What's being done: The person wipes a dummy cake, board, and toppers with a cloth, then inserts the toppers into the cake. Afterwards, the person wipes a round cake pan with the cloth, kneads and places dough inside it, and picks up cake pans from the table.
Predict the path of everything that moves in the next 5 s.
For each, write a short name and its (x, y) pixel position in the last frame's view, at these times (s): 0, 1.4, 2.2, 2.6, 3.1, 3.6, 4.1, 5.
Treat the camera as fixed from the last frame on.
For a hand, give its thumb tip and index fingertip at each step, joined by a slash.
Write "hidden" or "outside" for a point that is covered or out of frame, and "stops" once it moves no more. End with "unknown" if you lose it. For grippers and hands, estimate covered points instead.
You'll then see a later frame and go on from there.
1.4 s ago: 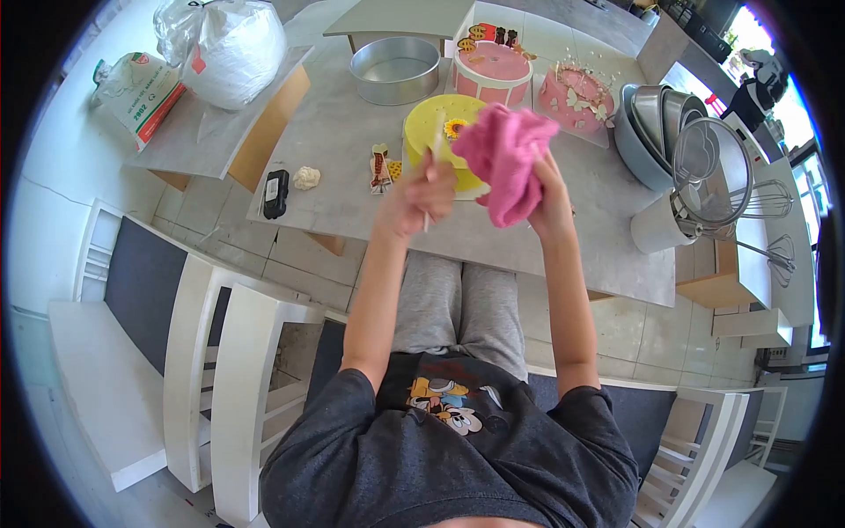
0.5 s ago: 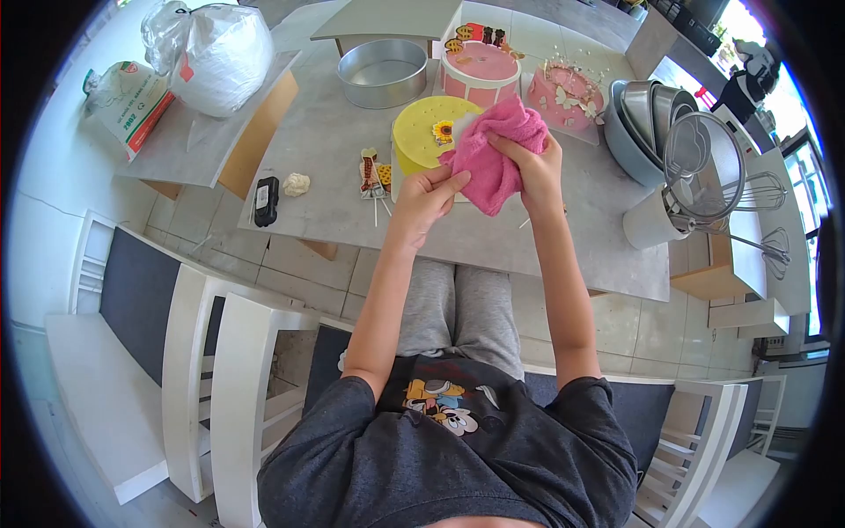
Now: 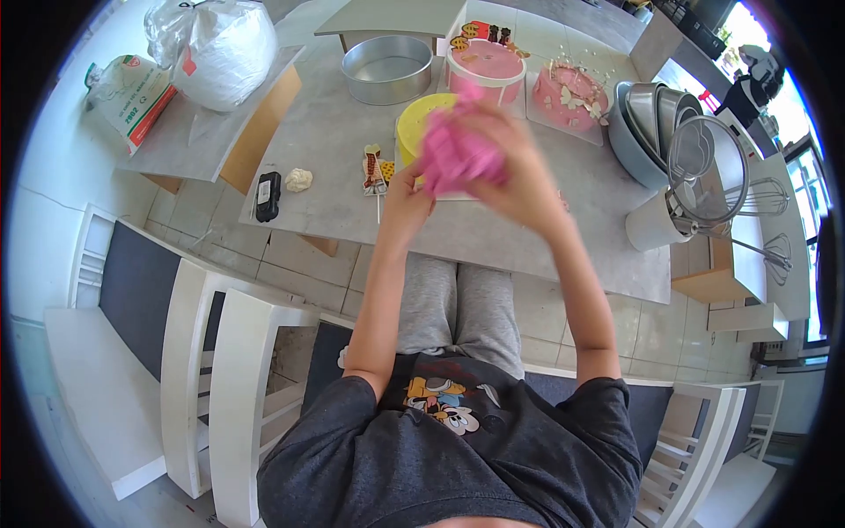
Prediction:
pink cloth: (457, 149) (472, 179) (443, 205) (452, 236) (412, 167) (444, 139) (496, 227) (496, 227)
sunflower pot topper: hidden (435, 159) (400, 146) (327, 144) (371, 150) (417, 160) (446, 153) (477, 58)
left hand: (446, 171)/(449, 159) (437, 172)/(439, 161) (391, 152)/(398, 142) (336, 149)/(343, 140) (412, 172)/(413, 164) (415, 176)/(421, 181) (443, 175)/(444, 180) (474, 202)/(473, 193)
right hand: (472, 166)/(462, 117) (456, 172)/(462, 148) (427, 190)/(427, 168) (450, 223)/(449, 196) (438, 169)/(432, 146) (446, 164)/(443, 147) (450, 176)/(454, 160) (487, 65)/(493, 63)

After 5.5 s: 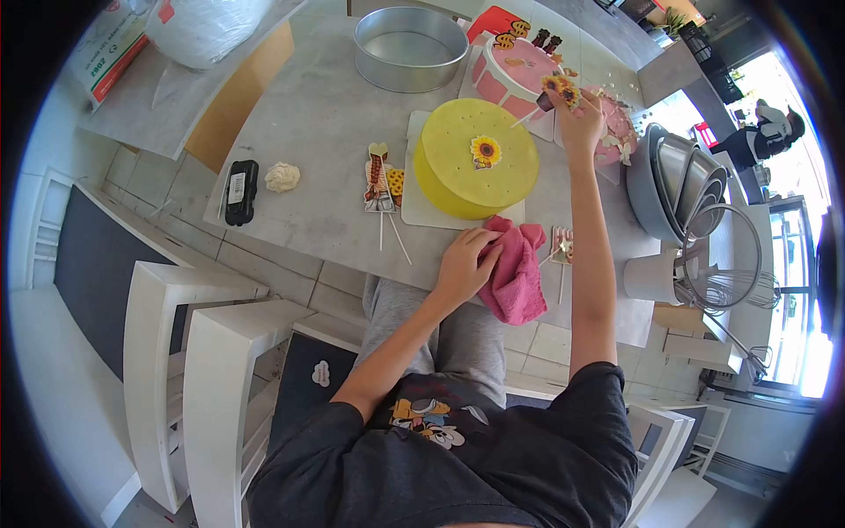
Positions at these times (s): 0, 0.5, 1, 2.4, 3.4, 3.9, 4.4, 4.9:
pink cloth: (514, 271) (514, 271) (514, 271) (553, 257) (525, 184) (490, 296) (492, 286) (546, 194)
sunflower pot topper: (557, 94) (531, 117) (541, 126) (541, 126) (541, 126) (541, 126) (541, 126) hidden
girl with sunflowers topper: (382, 180) (382, 180) (382, 180) (379, 171) (484, 223) (497, 183) (449, 157) (513, 126)
left hand: (500, 248)/(499, 234) (501, 247)/(500, 233) (497, 241)/(496, 233) (378, 186)/(376, 169) (496, 233)/(499, 187) (494, 211)/(503, 200) (473, 205)/(485, 197) (496, 175)/(493, 142)
right hand: (549, 94)/(561, 92) (517, 122)/(527, 111) (571, 248)/(580, 243) (563, 266)/(569, 242) (543, 218)/(546, 202) (519, 276)/(501, 240) (505, 281)/(494, 265) (581, 211)/(563, 181)

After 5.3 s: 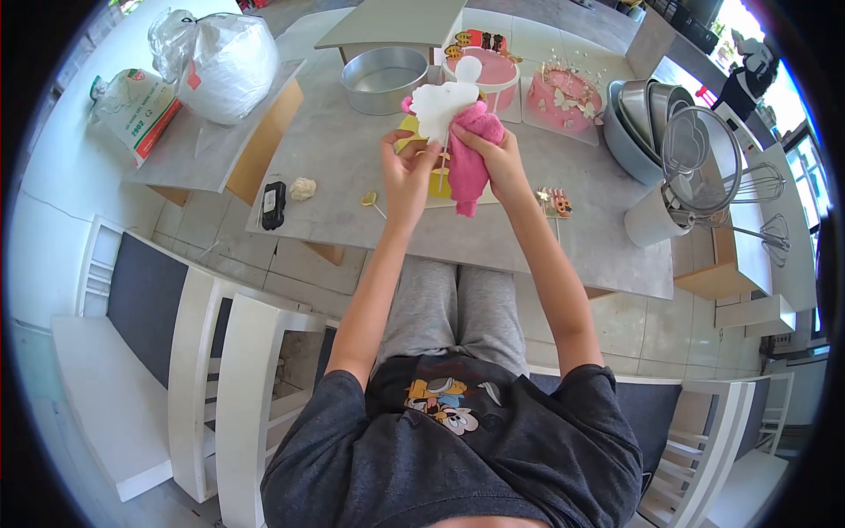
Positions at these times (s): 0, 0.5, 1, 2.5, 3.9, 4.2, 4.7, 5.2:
pink cloth: (471, 154) (471, 157) (501, 105) (512, 112) (463, 160) (482, 156) (528, 139) (447, 191)
girl with sunflowers topper: (445, 103) (471, 112) (459, 124) (422, 167) (434, 165) (443, 147) (431, 146) (457, 118)
left hand: (433, 142)/(433, 138) (455, 153)/(462, 153) (447, 150)/(447, 159) (394, 174)/(391, 172) (431, 172)/(435, 164) (437, 176)/(436, 176) (403, 169)/(402, 172) (424, 180)/(441, 171)
right hand: (458, 129)/(460, 123) (469, 125)/(469, 121) (515, 73)/(515, 74) (527, 127)/(521, 99) (469, 136)/(468, 122) (484, 138)/(484, 126) (545, 118)/(543, 108) (449, 169)/(446, 141)

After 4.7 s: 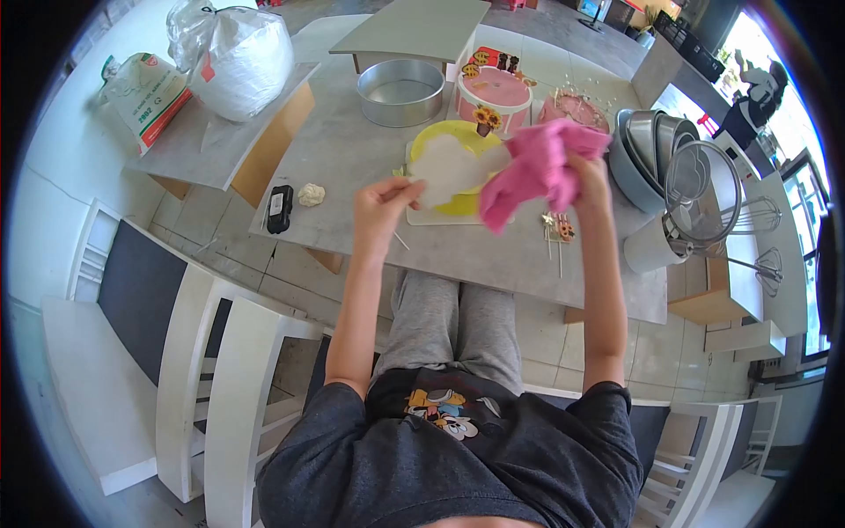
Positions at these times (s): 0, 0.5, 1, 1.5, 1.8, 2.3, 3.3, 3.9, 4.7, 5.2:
pink cloth: (543, 166) (466, 213) (459, 228) (478, 262) (501, 259) (502, 260) (501, 261) (501, 260) (503, 254) (494, 254)
girl with sunflowers topper: (452, 166) (480, 142) (433, 160) (373, 110) (432, 84) (449, 84) (461, 92) (459, 92) (473, 112) (442, 87)
left hand: (422, 187)/(420, 189) (443, 199)/(458, 191) (438, 167)/(449, 169) (358, 100)/(367, 98) (424, 74)/(429, 77) (442, 77)/(447, 79) (450, 85)/(456, 88) (449, 85)/(453, 88) (472, 125)/(475, 117) (449, 103)/(450, 98)
right hand: (561, 147)/(559, 137) (471, 192)/(468, 163) (454, 209)/(457, 192) (480, 249)/(483, 242) (517, 237)/(520, 239) (517, 236)/(520, 235) (517, 238)/(520, 237) (518, 237)/(520, 235) (522, 229)/(545, 215) (491, 198)/(497, 176)

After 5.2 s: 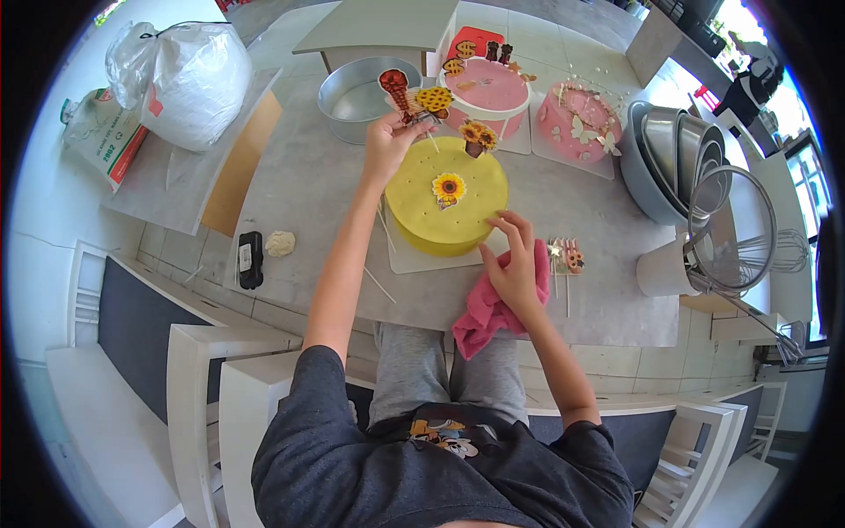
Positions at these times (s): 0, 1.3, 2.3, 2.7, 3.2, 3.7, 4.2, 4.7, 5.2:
pink cloth: (495, 302) (495, 302) (495, 302) (495, 302) (495, 302) (495, 302) (495, 302) (479, 328) (642, 326)
girl with sunflowers topper: (417, 102) (403, 127) (420, 125) (420, 128) (422, 130) (421, 107) (438, 129) (445, 136) (422, 136)
left hand: (427, 123)/(428, 115) (413, 139)/(415, 134) (421, 148)/(419, 141) (421, 156)/(416, 138) (441, 137)/(419, 97) (444, 136)/(447, 127) (439, 124)/(463, 104) (462, 147)/(477, 130) (570, 293)/(572, 279)
right hand: (487, 247)/(494, 221) (487, 243)/(487, 216) (487, 241)/(487, 216) (488, 243)/(486, 216) (492, 315)/(506, 277) (489, 318)/(506, 288) (490, 315)/(507, 287) (485, 332)/(496, 315) (646, 336)/(659, 316)

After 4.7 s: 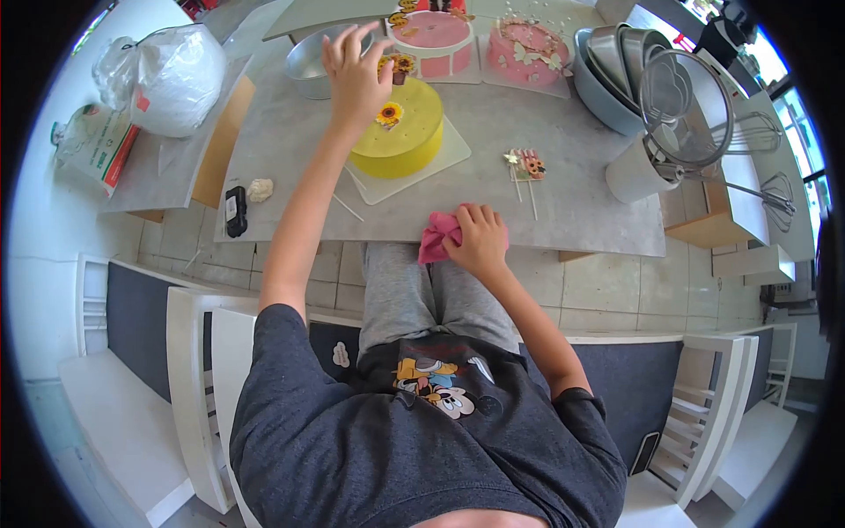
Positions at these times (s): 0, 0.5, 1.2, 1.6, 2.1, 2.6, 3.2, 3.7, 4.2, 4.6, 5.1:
pink cloth: (446, 238) (613, 217) (580, 224) (580, 224) (529, 143) (369, 135) (368, 194) (380, 197) (427, 167) (379, 167) (368, 219)
girl with sunflowers topper: (383, 65) (364, 68) stops
pink fence topper: (528, 164) (528, 164) (540, 161) (543, 164) (487, 132) (394, 94) (332, 118) (317, 125) (331, 135) (331, 191) (331, 254)
left hand: (389, 63)/(397, 45) (528, 189)/(528, 175) (541, 178)/(524, 158) (539, 173)/(525, 149) (500, 148)/(505, 142) (371, 139)/(375, 122) (327, 149)/(324, 125) (325, 149)/(327, 128) (302, 160)/(306, 132) (330, 226)/(287, 178) (330, 260)/(328, 247)
right hand: (448, 236)/(457, 216) (617, 222)/(625, 198) (567, 231)/(592, 217) (568, 229)/(593, 218) (524, 164)/(535, 130) (406, 132)/(375, 113) (354, 163)/(342, 156) (347, 185)/(338, 172) (441, 133)/(411, 128) (349, 190)/(350, 158) (349, 245)/(344, 218)

